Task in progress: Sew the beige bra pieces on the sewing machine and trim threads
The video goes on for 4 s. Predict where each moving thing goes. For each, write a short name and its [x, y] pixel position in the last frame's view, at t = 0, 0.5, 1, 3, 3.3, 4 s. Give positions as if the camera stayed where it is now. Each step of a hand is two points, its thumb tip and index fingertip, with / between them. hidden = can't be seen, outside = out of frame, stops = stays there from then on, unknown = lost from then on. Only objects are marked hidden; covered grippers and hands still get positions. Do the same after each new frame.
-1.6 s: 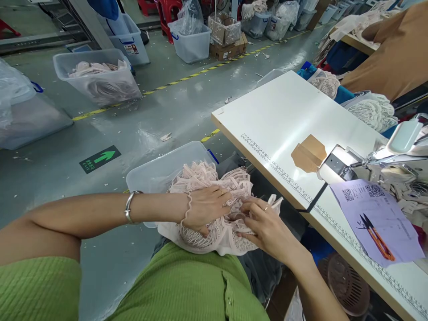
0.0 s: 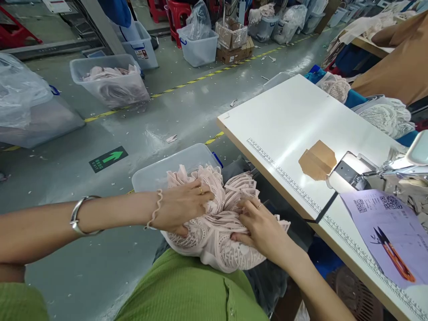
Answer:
stack of beige lace bra pieces: [221, 218] [226, 231] [221, 225] [211, 221] [216, 222] [216, 221]
left hand: [183, 238]/[196, 219] [205, 254]/[208, 232] [206, 249]/[201, 225] [198, 207]/[183, 200] [217, 182]/[217, 179] [220, 196]/[227, 199]
right hand: [231, 237]/[241, 227] [252, 235]/[266, 239] [243, 225]/[262, 227] [229, 203]/[233, 203] [237, 192]/[238, 189] [236, 198]/[238, 196]

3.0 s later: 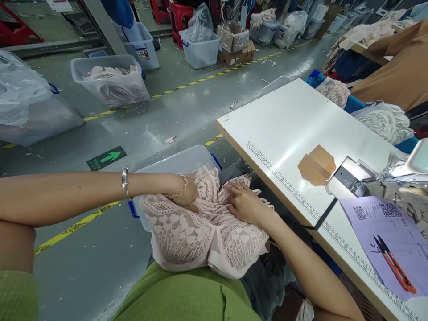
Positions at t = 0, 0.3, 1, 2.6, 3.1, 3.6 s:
stack of beige lace bra pieces: [207, 225] [213, 226] [213, 225] [208, 230] [205, 228] [213, 212]
left hand: [195, 210]/[180, 202] [215, 185]/[215, 182] [217, 199]/[225, 202] [212, 195]/[208, 195] [200, 201]/[197, 197] [203, 239]/[217, 213]
right hand: [226, 207]/[231, 207] [235, 195]/[236, 193] [234, 201]/[236, 200] [221, 204]/[223, 204] [217, 208]/[219, 209] [250, 184]/[249, 190]

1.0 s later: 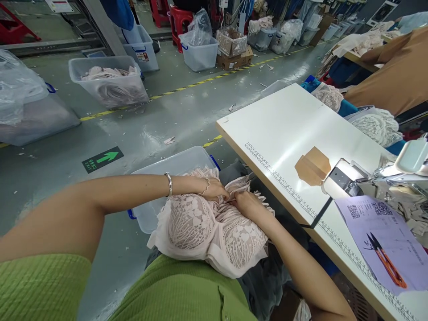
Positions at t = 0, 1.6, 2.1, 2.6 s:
stack of beige lace bra pieces: [213, 225] [207, 230] [204, 228] [212, 212]
left hand: [217, 200]/[224, 202] [212, 195]/[207, 195] [199, 201]/[197, 198] [202, 239]/[217, 213]
right hand: [233, 201]/[235, 200] [220, 205]/[222, 205] [216, 208]/[218, 209] [248, 185]/[248, 191]

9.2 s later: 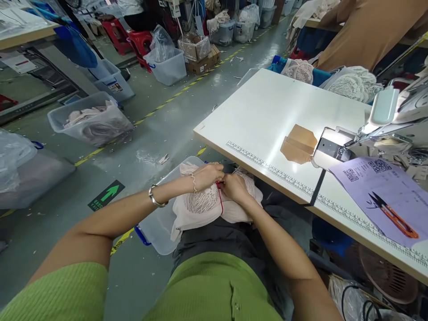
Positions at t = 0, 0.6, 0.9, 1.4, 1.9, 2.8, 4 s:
red fabric tie strip: [220, 192] [220, 188] [224, 198] [216, 197] [225, 194] [224, 217] [216, 201]
left hand: [220, 178]/[214, 185] [215, 187]/[220, 183] [220, 193]/[212, 196] [222, 184]/[219, 189] [219, 182]/[215, 187] [213, 178]/[207, 182] [212, 185]/[214, 188]
right hand: [219, 183]/[219, 186] [227, 167]/[225, 175] [233, 195]/[229, 206] [232, 189]/[226, 185] [231, 185]/[232, 192] [235, 233]/[231, 246] [217, 223]/[219, 224]

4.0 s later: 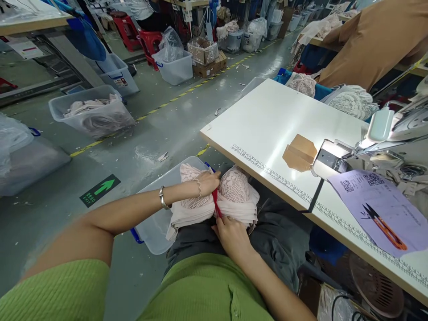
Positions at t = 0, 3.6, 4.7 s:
stack of beige lace bra pieces: [214, 198] [260, 124] [271, 106]
left hand: [213, 185]/[214, 189] [243, 119]/[241, 99] [291, 150]/[294, 149]
right hand: [216, 224]/[218, 225] [307, 105]/[315, 100] [271, 172]/[274, 162]

